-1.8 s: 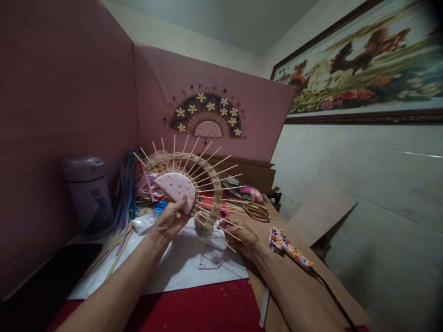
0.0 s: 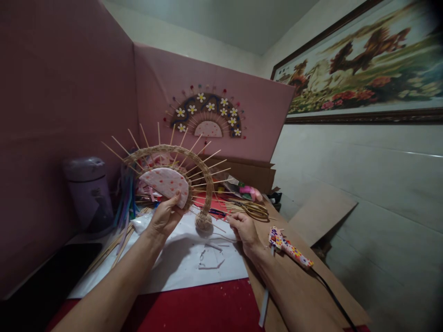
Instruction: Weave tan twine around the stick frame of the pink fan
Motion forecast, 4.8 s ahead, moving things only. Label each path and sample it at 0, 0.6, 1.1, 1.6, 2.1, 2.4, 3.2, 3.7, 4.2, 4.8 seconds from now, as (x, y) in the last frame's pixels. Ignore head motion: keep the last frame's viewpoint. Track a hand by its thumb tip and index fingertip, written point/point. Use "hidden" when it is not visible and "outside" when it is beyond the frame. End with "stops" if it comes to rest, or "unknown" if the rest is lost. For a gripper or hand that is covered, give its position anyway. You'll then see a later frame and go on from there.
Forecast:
left hand: (181, 193)/(181, 183) (182, 193)/(183, 184) (184, 194)/(183, 184) (184, 195)/(185, 186) (184, 196)/(185, 192) stops
right hand: (226, 216)/(231, 223) (216, 228)/(217, 228) (215, 231)/(215, 231) (217, 233)/(213, 233) (217, 234)/(213, 236) stops

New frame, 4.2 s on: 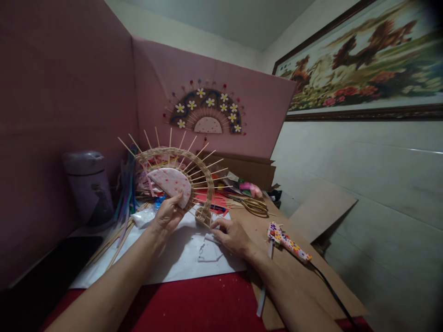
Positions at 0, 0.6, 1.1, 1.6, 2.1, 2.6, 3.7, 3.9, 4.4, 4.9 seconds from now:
left hand: (184, 192)/(186, 186) (183, 192)/(186, 186) (184, 192)/(187, 189) (185, 194)/(187, 190) (188, 197)/(191, 195) (187, 195)/(190, 194) (186, 193)/(187, 191) (186, 193)/(187, 191) (183, 191)/(184, 189) (183, 191)/(184, 189)
right hand: (214, 231)/(211, 233) (215, 231)/(212, 233) (216, 232)/(212, 233) (215, 233)/(213, 233) (215, 236)/(213, 234) (215, 233)/(213, 234) (218, 227)/(209, 223) (217, 228)/(209, 225) (218, 225)/(212, 222) (218, 223)/(214, 222)

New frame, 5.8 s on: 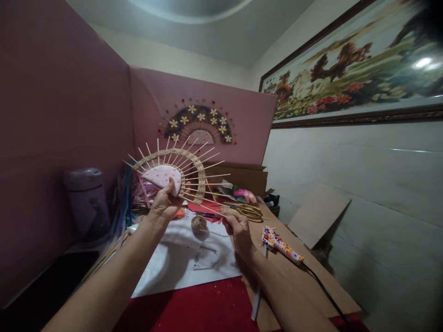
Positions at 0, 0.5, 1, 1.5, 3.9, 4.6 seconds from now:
pink fan with twine-woven stick frame: (171, 175) (184, 171) (185, 177) (182, 173) (190, 181) (194, 182)
left hand: (174, 179)/(177, 176) (189, 179)/(189, 177) (192, 182)/(192, 181) (193, 182)/(192, 179) (194, 183)/(196, 182) (202, 186)/(204, 185)
right hand: (224, 214)/(220, 219) (216, 218)/(216, 222) (215, 219)/(212, 224) (217, 218)/(214, 218) stops

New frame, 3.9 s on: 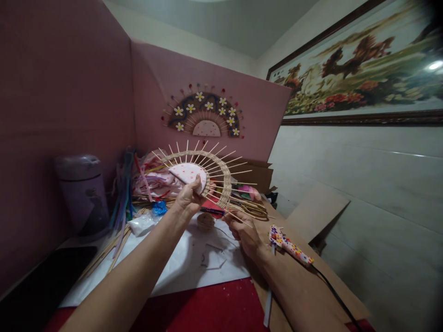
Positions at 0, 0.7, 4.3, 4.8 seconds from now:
pink fan with twine-woven stick frame: (197, 174) (203, 176) (210, 178) (209, 179)
left hand: (201, 177)/(203, 176) (211, 181)/(213, 180) (213, 183)/(228, 192) (213, 185)/(229, 194)

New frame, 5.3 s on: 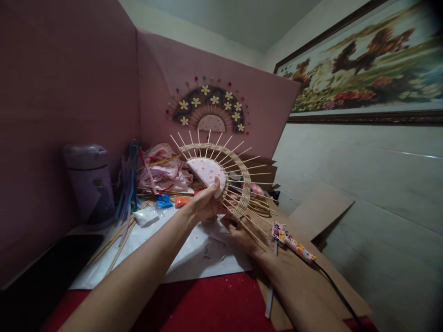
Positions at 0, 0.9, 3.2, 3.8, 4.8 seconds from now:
pink fan with twine-woven stick frame: (215, 172) (204, 170) (202, 177) (203, 178) (203, 180)
left hand: (219, 179)/(232, 190) (208, 174)/(221, 182) (208, 179)/(218, 188) (210, 180)/(218, 190) (210, 182)/(217, 192)

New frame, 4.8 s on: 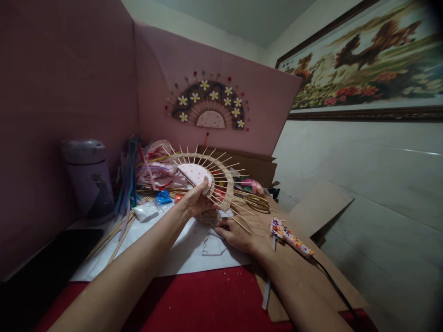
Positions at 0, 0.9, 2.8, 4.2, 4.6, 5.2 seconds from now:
pink fan with twine-woven stick frame: (201, 176) (202, 177) (206, 177) (215, 178) (216, 177) (210, 178)
left hand: (209, 178)/(216, 188) (209, 179)/(216, 188) (211, 176)/(221, 186) (214, 180)/(223, 192) (217, 186)/(224, 195) (216, 196)/(220, 200)
right hand: (217, 228)/(216, 233) (217, 229)/(216, 233) (222, 212)/(217, 204) unknown

